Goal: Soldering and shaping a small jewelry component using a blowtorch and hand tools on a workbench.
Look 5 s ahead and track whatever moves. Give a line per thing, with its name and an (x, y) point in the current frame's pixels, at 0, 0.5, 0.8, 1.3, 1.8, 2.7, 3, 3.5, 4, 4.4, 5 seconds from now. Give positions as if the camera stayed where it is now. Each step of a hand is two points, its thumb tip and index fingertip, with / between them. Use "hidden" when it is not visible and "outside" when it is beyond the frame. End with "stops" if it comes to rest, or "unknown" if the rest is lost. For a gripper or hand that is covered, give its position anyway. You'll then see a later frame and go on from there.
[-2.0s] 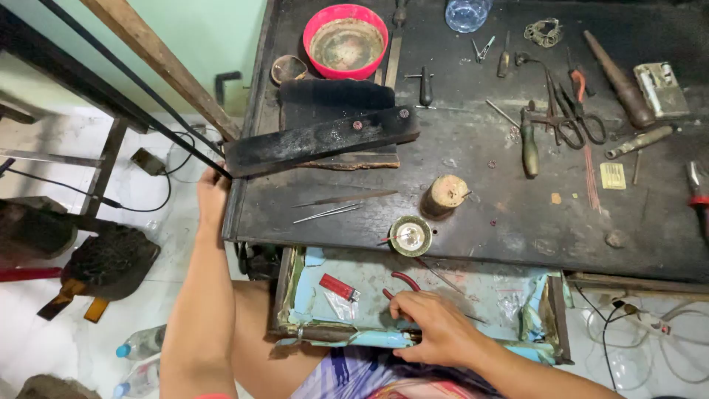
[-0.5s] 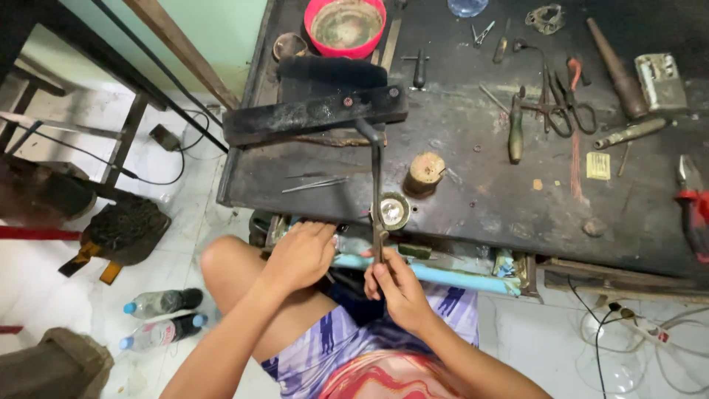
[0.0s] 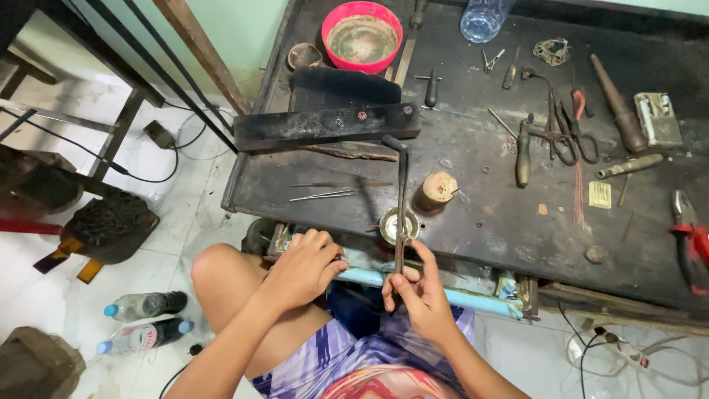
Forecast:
metal blowtorch: (400, 222) (390, 221) (387, 216) (386, 211) (324, 199) (322, 186) (327, 183) stops
red lighter: hidden (360, 177) (379, 171) (341, 247) hidden hidden hidden hidden hidden hidden hidden
left hand: (344, 264)/(339, 259) (354, 156)/(362, 159) (366, 148)/(383, 176) (354, 245)/(332, 253) (319, 229)/(308, 196) (319, 222)/(312, 189) stops
right hand: (396, 281)/(409, 240) (378, 287)/(396, 237) (375, 281)/(393, 230) (373, 263)/(393, 209) (313, 314)/(327, 240) (308, 318)/(310, 294) stops

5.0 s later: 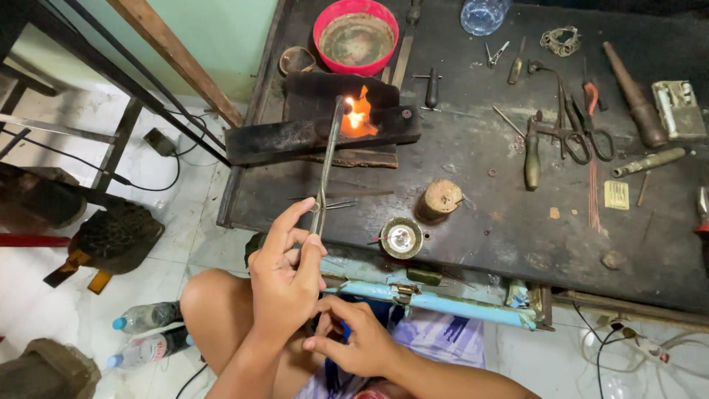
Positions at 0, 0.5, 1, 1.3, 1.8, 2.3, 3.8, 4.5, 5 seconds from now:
left hand: (315, 246)/(310, 204) (317, 244)/(312, 200) (315, 242)/(312, 197) (312, 240)/(310, 198) (311, 238)/(307, 194) (314, 240)/(314, 197) (313, 231)/(313, 190) (308, 238)/(305, 196) (316, 245)/(315, 203)
right hand: (309, 344)/(309, 320) (310, 344)/(314, 320) (417, 288)/(422, 270) (485, 261)/(490, 261) (474, 270)/(477, 270) stops

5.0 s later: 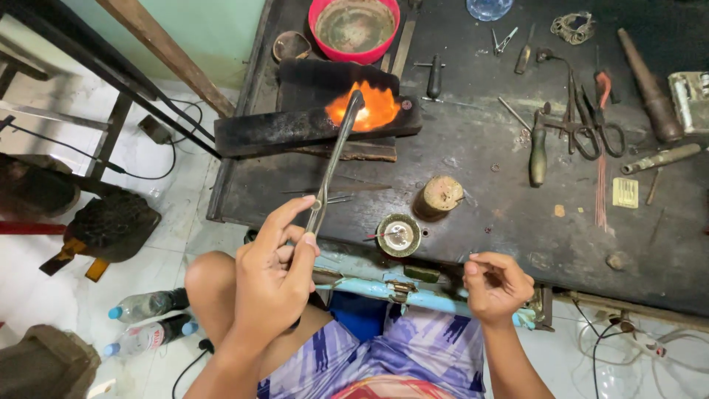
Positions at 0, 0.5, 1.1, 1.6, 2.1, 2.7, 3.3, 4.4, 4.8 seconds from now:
metal blowtorch: (321, 196) (311, 186) (303, 184) (312, 185) (322, 192) (312, 190) (305, 190) (303, 186) (309, 202)
left hand: (310, 245)/(308, 200) (303, 234)/(298, 191) (296, 232)/(289, 188) (302, 232)/(301, 187) (311, 241)/(311, 193) (303, 239)/(299, 195) (297, 239)/(291, 196) (296, 232)/(292, 188) (304, 250)/(298, 209)
right hand: (471, 263)/(477, 260) (470, 263)/(476, 259) (470, 261)/(475, 257) (469, 264)/(475, 260) (327, 358)/(312, 305) (299, 345)/(285, 320) (300, 341)/(294, 321) (401, 308)/(396, 291) (411, 301)/(407, 289)

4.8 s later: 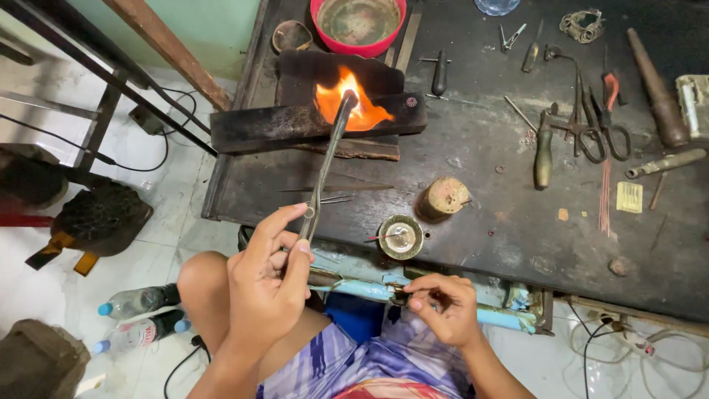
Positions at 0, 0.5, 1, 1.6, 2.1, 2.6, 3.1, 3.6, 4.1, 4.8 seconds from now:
metal blowtorch: (314, 203) (332, 205) (332, 206) (326, 209) (311, 205) (304, 199) (256, 170) (282, 152) (322, 176) (276, 155)
left hand: (306, 252)/(301, 210) (319, 249)/(321, 210) (320, 252)/(323, 212) (316, 254)/(316, 215) (305, 251)/(296, 211) (298, 243)/(288, 203) (244, 205)/(237, 162) (263, 196)/(266, 139) (301, 221)/(315, 173) (261, 193)/(257, 150)

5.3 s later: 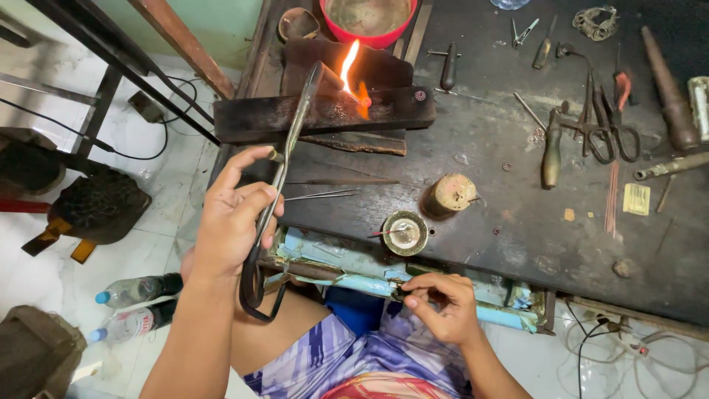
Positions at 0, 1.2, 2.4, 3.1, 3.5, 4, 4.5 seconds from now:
metal blowtorch: (284, 161) outside hidden hidden hidden hidden hidden
blue-lined wooden drawer: (403, 283) (413, 296) (403, 314) (393, 309) stops
metal tweezers: (321, 195) (321, 195) (321, 195) (347, 125) (340, 126) stops
left hand: (268, 195)/(267, 151) outside (294, 217)/(299, 206) (338, 139)/(340, 121) (335, 139)/(333, 133) (336, 136)/(334, 129) (337, 135)/(338, 129)
right hand: (407, 302)/(406, 292) (394, 309)/(394, 306) (384, 368)/(394, 346) (425, 300)/(434, 293) (440, 290)/(446, 287) (443, 290)/(448, 289) (448, 288)/(452, 288)

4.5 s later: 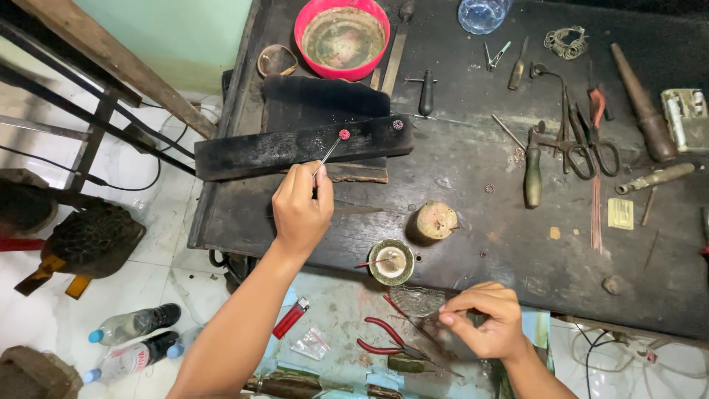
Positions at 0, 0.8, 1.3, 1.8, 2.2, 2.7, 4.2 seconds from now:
metal tweezers: (325, 158) (380, 245) (412, 258) (415, 246) (470, 273) (486, 295) (386, 163)
small round jewelry piece: (345, 134) (434, 227) (445, 257) (429, 230) (431, 241) (437, 254) (400, 143)
left hand: (321, 172)/(321, 167) (366, 254)/(368, 255) (384, 258)/(393, 251) (407, 245)/(419, 238) (459, 271)/(466, 284) (481, 297)/(482, 314) (371, 177)/(375, 169)
right hand: (444, 314)/(447, 314) (459, 323)/(464, 325) (455, 316)/(461, 320) (454, 309)/(458, 312) (458, 303)/(451, 291) (461, 295)/(455, 266) (455, 317)/(461, 321)

